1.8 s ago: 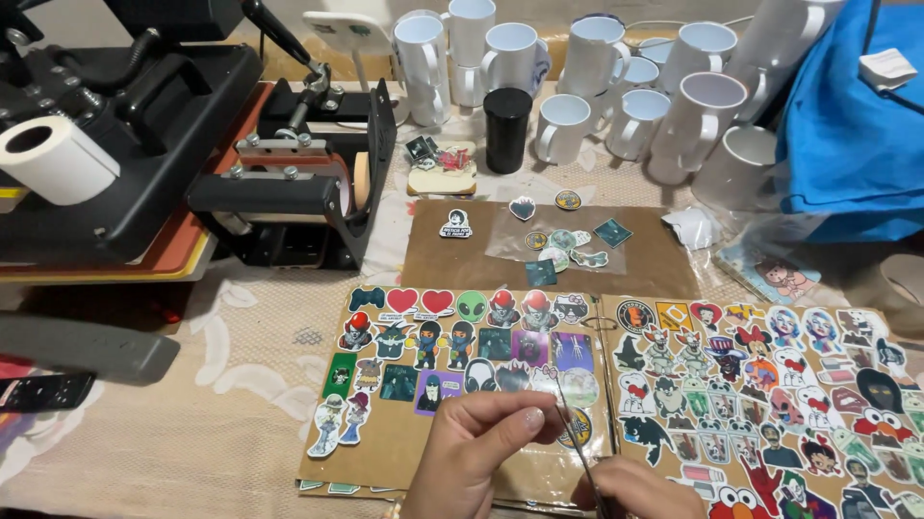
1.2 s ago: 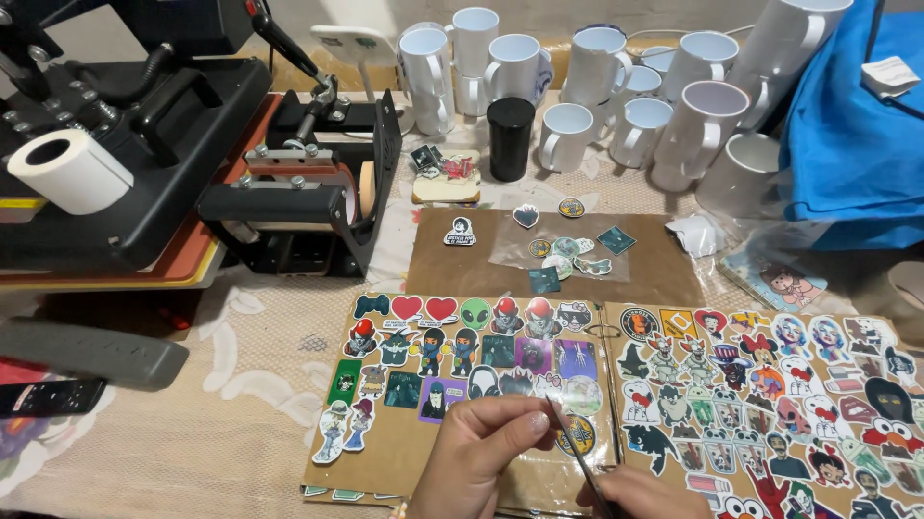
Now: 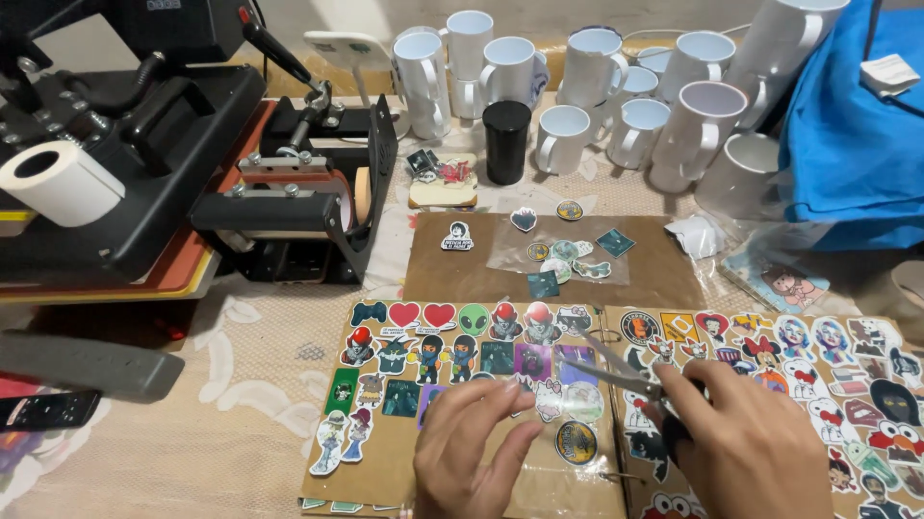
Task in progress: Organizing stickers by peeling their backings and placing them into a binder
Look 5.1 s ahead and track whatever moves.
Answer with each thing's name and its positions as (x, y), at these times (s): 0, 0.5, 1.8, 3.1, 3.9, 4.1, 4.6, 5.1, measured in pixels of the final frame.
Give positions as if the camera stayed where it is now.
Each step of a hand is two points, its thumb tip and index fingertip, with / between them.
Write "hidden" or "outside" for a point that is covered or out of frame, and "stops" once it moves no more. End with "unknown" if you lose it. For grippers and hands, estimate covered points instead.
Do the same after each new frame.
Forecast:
black-handled scissors: (650, 391) (623, 428) hidden (698, 297) stops
teal cartoon figure sticker: (592, 270) (592, 270) (583, 261) outside (615, 494) (552, 446) (481, 469) (388, 435)
left hand: (541, 419)/(513, 385) (544, 412)/(521, 367) (476, 436)/(436, 383) (574, 506)/outside (573, 499)/(471, 407) (541, 463)/(453, 357) (463, 509)/(363, 461) (407, 516)/(356, 450)
right hand: (670, 409)/(663, 368) (674, 429)/(637, 390) (595, 268)/(593, 260) outside (593, 490)/(602, 488) (589, 447)/(588, 433) (501, 445)/(505, 453) (393, 413)/(402, 422)

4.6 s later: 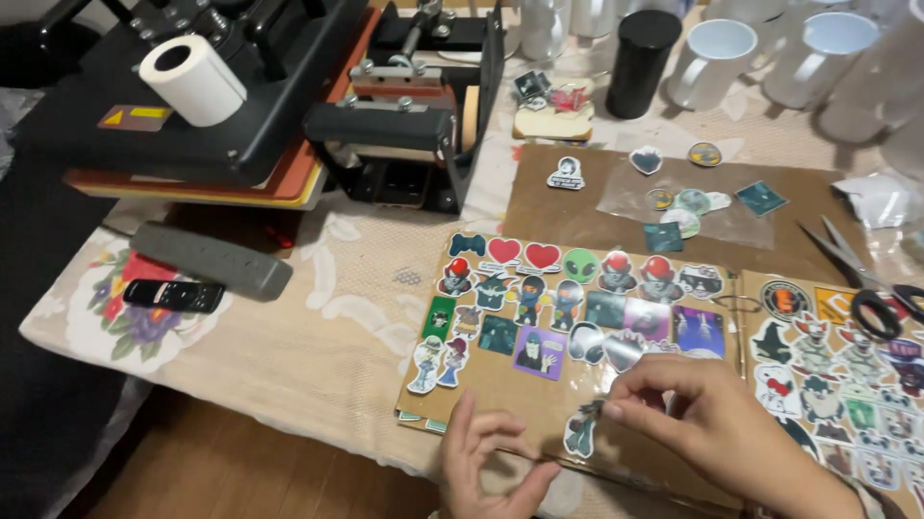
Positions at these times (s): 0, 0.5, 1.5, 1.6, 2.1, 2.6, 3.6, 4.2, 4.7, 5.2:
black-handled scissors: (869, 285) (869, 285) (869, 285) (869, 285) (869, 285) (869, 285) (845, 267) (858, 285) (775, 492) (737, 479)
teal cartoon figure sticker: (582, 428) (478, 377) (473, 378) stops
left hand: (556, 463)/(460, 398) (498, 458)/(450, 386) (505, 472)/(448, 392) (501, 470)/(442, 390) (490, 471)/(527, 431) (600, 489)/(631, 466) (611, 489)/(606, 469) (612, 492)/(609, 475) (657, 447)/(667, 432) (691, 438)/(700, 423)
right hand: (608, 409)/(610, 417) (483, 356)/(492, 365) (479, 364)/(491, 346) (480, 375)/(492, 355) (581, 446)/(571, 419) (647, 494)/(640, 470) (810, 321)/(825, 283) (890, 322)/(885, 299) (746, 507)/(759, 482) unknown

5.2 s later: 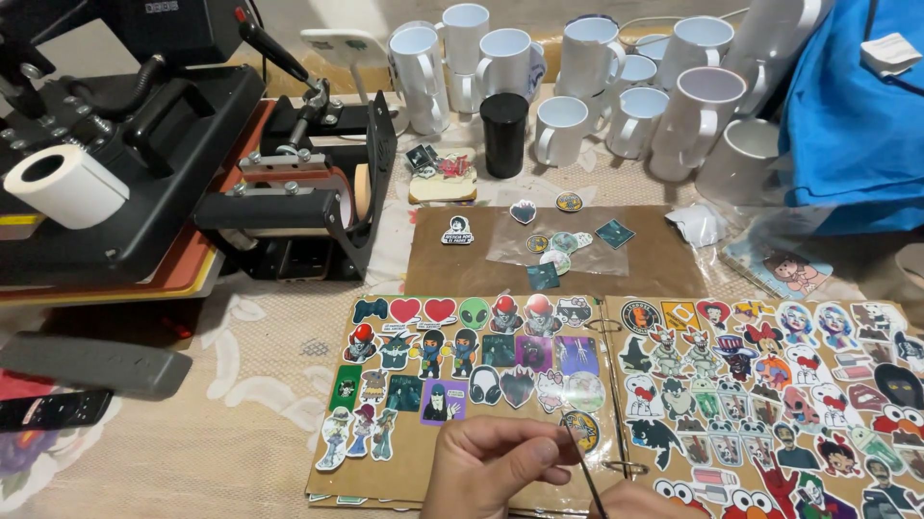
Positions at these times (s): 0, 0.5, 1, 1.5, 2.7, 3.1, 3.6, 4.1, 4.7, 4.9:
black-handled scissors: (624, 479) (597, 475) (599, 466) (709, 303) hidden (709, 312) stops
round pale green sticker: (554, 262) (554, 262) (554, 262) (554, 262) (590, 289) (602, 480) (591, 505) (586, 503) (545, 461) (539, 463)
left hand: (554, 447)/(564, 433) (547, 461)/(529, 432) (545, 434)/(530, 424) (474, 433)/(463, 421) (470, 431)/(441, 398) (570, 499)/(552, 504) outside outside/(590, 504) (524, 457)/(476, 371) (517, 462)/(473, 378)

